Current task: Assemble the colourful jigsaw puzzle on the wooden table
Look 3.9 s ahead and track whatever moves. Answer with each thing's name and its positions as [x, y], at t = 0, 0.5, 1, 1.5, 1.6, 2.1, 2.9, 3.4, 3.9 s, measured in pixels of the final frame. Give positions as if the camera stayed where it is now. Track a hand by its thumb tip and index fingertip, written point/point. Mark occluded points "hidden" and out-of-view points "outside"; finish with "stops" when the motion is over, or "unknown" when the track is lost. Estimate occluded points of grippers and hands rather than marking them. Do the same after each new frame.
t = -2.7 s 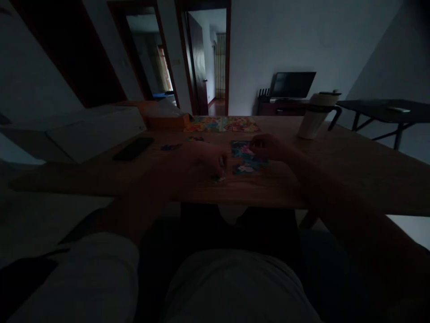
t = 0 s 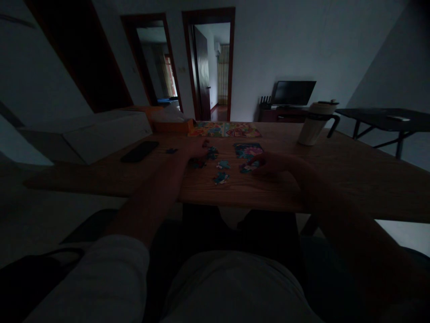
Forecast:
left hand: [208, 154]/[209, 145] [211, 160]/[214, 147] [199, 147]/[201, 141] [216, 159]/[216, 150] [214, 162]/[216, 151] [197, 147]/[196, 145] [204, 150]/[203, 144] [196, 145]/[192, 141] [199, 155]/[198, 149]

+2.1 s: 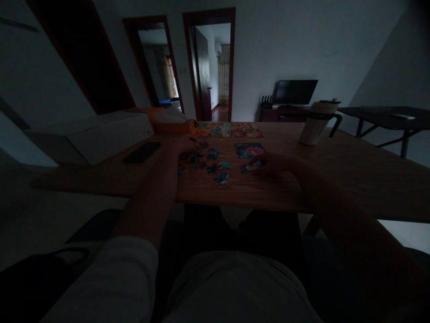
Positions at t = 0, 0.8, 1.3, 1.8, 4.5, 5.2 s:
left hand: [199, 147]/[198, 145] [205, 150]/[205, 144] [197, 145]/[194, 141] [201, 155]/[200, 150] [211, 161]/[211, 150] [212, 161]/[212, 152]
right hand: [253, 175]/[249, 167] [253, 174]/[249, 166] [253, 175]/[250, 166] [254, 175]/[250, 166] [261, 152]/[261, 152] [227, 169]/[221, 161]

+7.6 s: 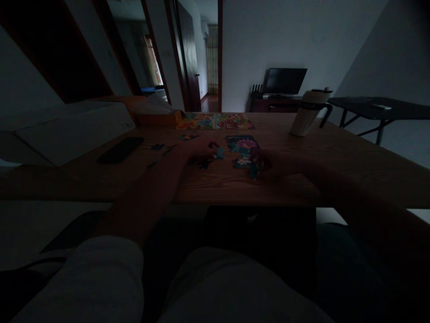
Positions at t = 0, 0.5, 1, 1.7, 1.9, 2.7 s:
light blue jigsaw piece: [218, 153] [220, 157] [231, 161] [231, 160] [229, 162] [218, 160]
left hand: [217, 154]/[220, 148] [218, 158]/[221, 154] [228, 162]/[235, 154] [233, 171]/[237, 161] [226, 170]/[233, 162] [212, 164]/[217, 147]
right hand: [257, 180]/[250, 163] [261, 165]/[254, 156] [233, 158]/[232, 153] [246, 150]/[244, 148] [245, 152]/[244, 150] [231, 171]/[226, 169]

